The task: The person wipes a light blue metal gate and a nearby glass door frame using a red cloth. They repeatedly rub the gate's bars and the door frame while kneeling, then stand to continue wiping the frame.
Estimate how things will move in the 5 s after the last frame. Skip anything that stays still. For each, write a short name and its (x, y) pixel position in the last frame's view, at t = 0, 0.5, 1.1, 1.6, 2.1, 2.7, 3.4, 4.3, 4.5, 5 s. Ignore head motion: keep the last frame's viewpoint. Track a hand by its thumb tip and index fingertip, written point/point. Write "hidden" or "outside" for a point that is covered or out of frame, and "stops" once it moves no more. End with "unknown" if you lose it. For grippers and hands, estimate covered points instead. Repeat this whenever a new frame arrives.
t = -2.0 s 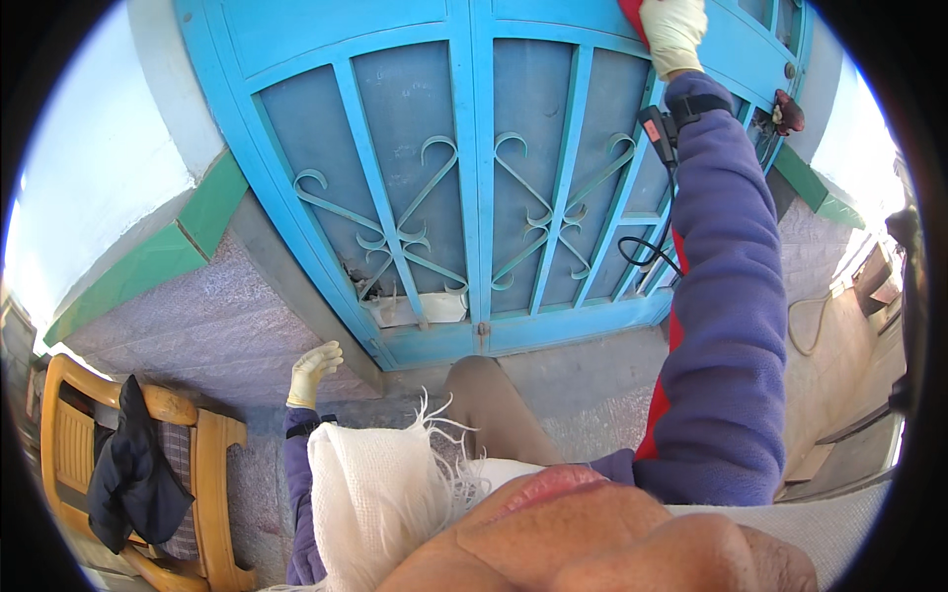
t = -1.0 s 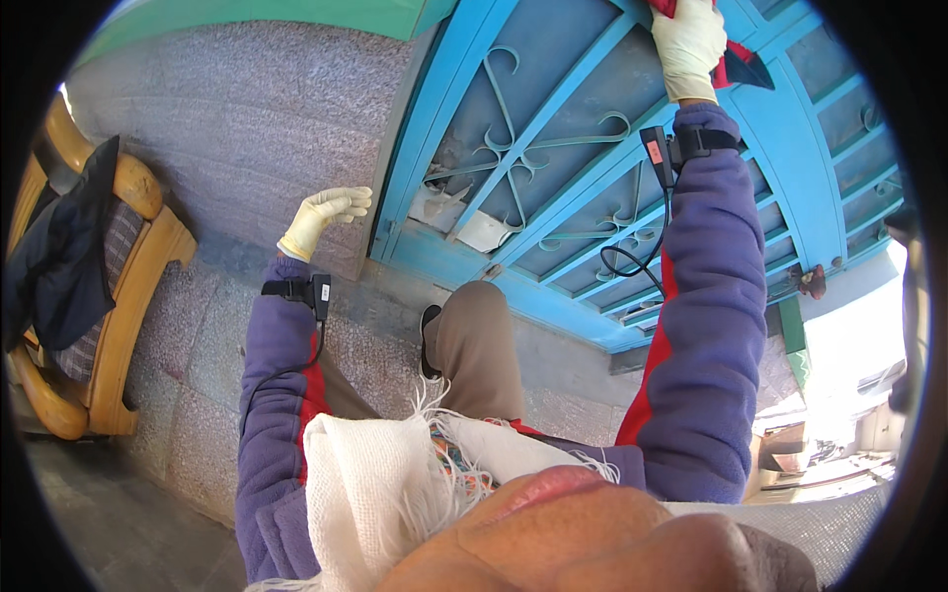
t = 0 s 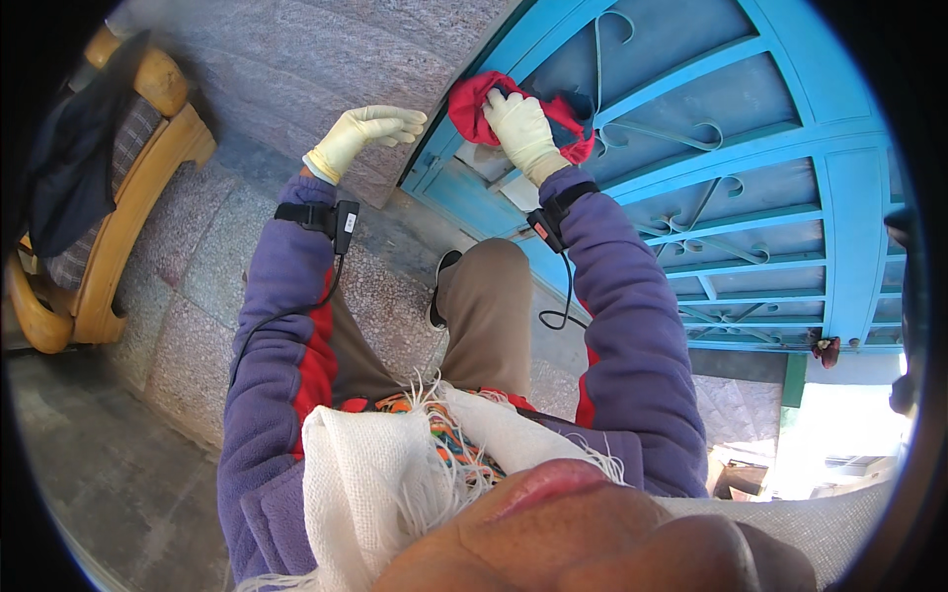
red cloth: (486, 110) (583, 39) (570, 64) (568, 92) (758, 158) (701, 157) (668, 195) (579, 222) (549, 269) (482, 209)
left hand: (398, 119)/(417, 119) (401, 123)/(418, 122) (413, 130)/(427, 129) (423, 134)/(436, 135) (415, 134)/(430, 133) (411, 136)/(426, 137) (403, 141)/(415, 144) (405, 146)/(417, 147) (410, 150)/(422, 152) (411, 160)/(421, 159)
right hand: (492, 112)/(492, 105) (620, 59)/(608, 23) (604, 81)/(596, 35) (594, 85)/(588, 61) (775, 183)/(793, 154) (698, 189)/(711, 160) (683, 199)/(705, 179) (589, 246)/(584, 221) (563, 287)/(556, 265) (498, 221)/(493, 203)

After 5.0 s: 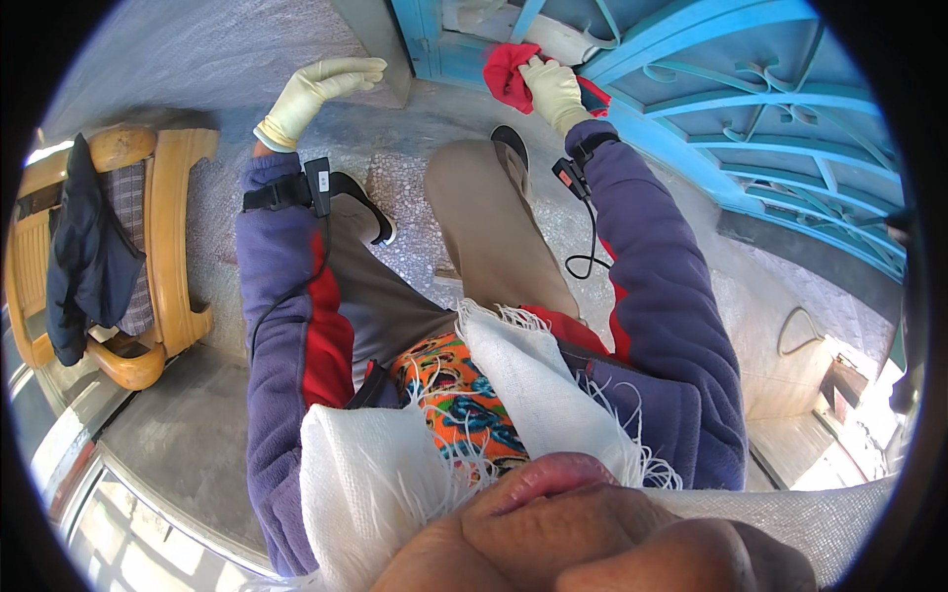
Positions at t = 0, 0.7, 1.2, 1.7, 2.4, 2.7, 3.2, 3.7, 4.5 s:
red cloth: (512, 75) (539, 90) (599, 116) (614, 125) (582, 134) (472, 72) (485, 74) (476, 70) (646, 169)
left hand: (356, 76)/(376, 65) (371, 77)/(391, 67) (367, 76)/(387, 65) (369, 80)/(387, 68) (365, 82)/(382, 69) (364, 86)/(379, 73) (350, 93)/(364, 78) (358, 85)/(370, 74) (317, 38)/(317, 24)
right hand: (538, 85)/(525, 65) (557, 102)/(553, 91) (618, 133)/(610, 116) (623, 137)/(626, 126) (601, 140)/(596, 132) (500, 84)/(487, 71) (503, 79)/(501, 68) (497, 76)/(491, 66) (665, 162)/(674, 156)

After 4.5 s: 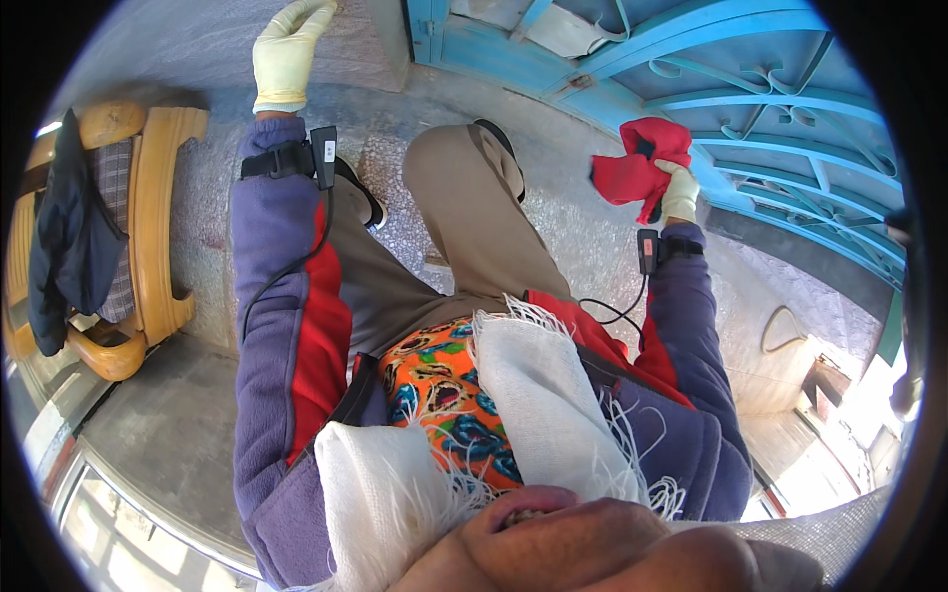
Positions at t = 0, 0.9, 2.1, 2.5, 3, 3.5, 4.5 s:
red cloth: (641, 163) (418, 70) (646, 153) (630, 143) (532, 113) (631, 166) (559, 112)
left hand: (328, 9)/outside (334, 7)/outside (328, 12)/(335, 1) (338, 14)/(347, 4) (327, 16)/(336, 6) (345, 15)/(353, 7) (321, 16)/(333, 4)
right hand: (660, 157)/(669, 152) (445, 52)/(439, 46) (662, 155)/(658, 156) (642, 145)/(642, 137) (560, 122)/(556, 109) (642, 163)/(638, 162) (571, 104)/(570, 94)

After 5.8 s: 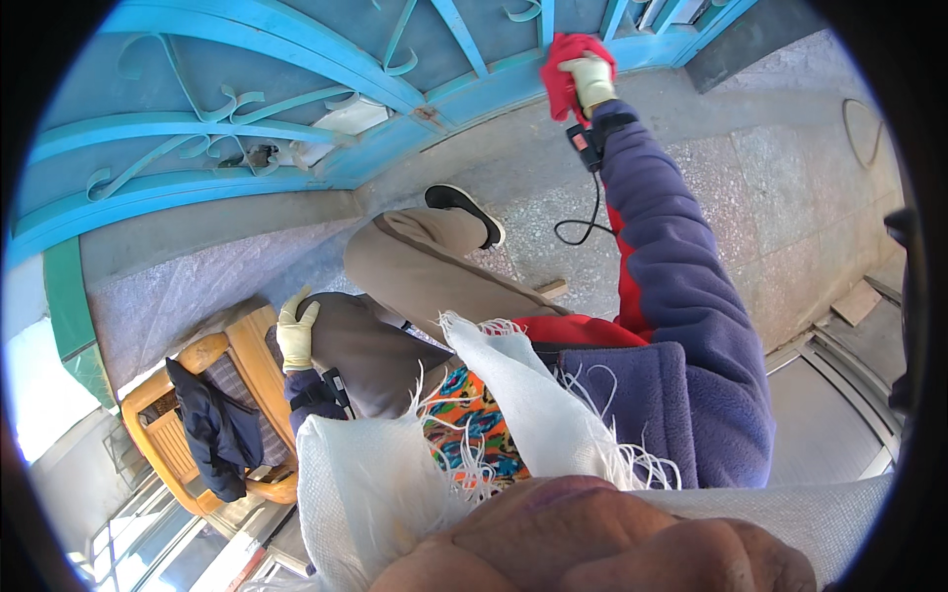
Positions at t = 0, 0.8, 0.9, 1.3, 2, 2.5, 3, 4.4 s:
red cloth: (566, 71) (581, 75) (527, 98) (400, 136) (234, 299) (233, 367) (228, 412) (225, 415)
left hand: (314, 306)/(306, 290) (297, 320)/(297, 302) (297, 320)/(297, 302) (323, 275)/(303, 238) (250, 341)/(243, 316) (213, 412)/(203, 397) (201, 450)/(191, 434) (238, 423)/(230, 417)
right hand: (558, 63)/(567, 52) (582, 56)/(584, 58) (529, 77)/(528, 75) (412, 99)/(394, 89) (243, 290)/(216, 275) (239, 301)/(224, 297) (225, 400)/(205, 381) (246, 420)/(235, 404)

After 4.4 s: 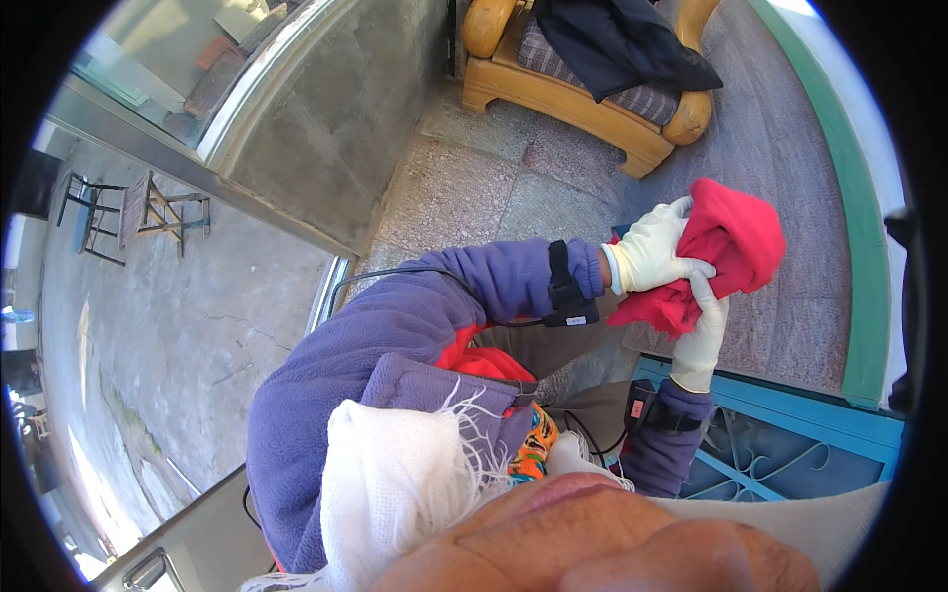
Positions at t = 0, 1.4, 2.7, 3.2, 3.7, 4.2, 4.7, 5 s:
red cloth: (718, 249) (609, 63) outside (269, 89) (333, 14) (304, 69) (255, 155) (312, 24)
left hand: (708, 267)/(704, 222) (122, 93)/(71, 125) (108, 143)/(80, 148) (102, 138)/(77, 144) (105, 125)/(77, 132) (109, 119)/(81, 123) (111, 116)/(72, 121) (114, 118)/(82, 124)
right hand: (698, 272)/(704, 245) (626, 59)/(613, 52) outside (299, 94)/(277, 83) (349, 20)/(341, 7) (325, 53)/(308, 43) (283, 132)/(263, 128) (338, 12)/outside

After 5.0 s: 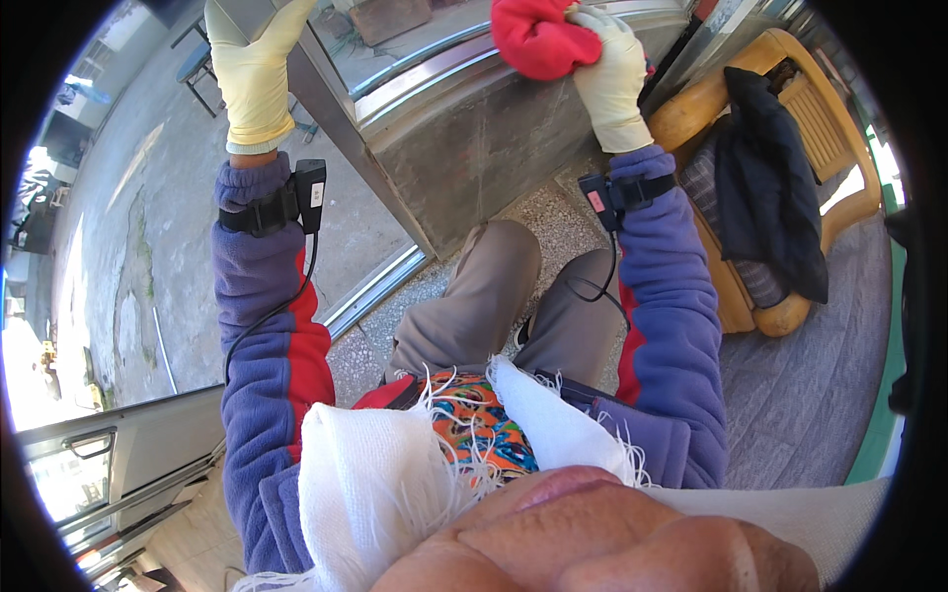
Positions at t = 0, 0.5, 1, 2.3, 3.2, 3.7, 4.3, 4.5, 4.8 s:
red cloth: (542, 36) (366, 134) (575, 28) (541, 36) (558, 70) (404, 142) (421, 99) (424, 94) (431, 93)
left hand: outside (297, 1)/outside (293, 8)/outside (361, 129)/(310, 103) (367, 128)/(300, 104) (364, 126)/(305, 96) (373, 119)/(314, 84) (377, 118)/(320, 81) (385, 112)/(330, 76)
right hand: (572, 41)/(572, 16) (416, 125)/(397, 108) (588, 34)/(588, 16) (558, 20)/(556, 7) (565, 56)/(571, 38) (439, 139)/(429, 116) (447, 105)/(442, 89) (451, 100)/(444, 87) (458, 99)/(454, 80)

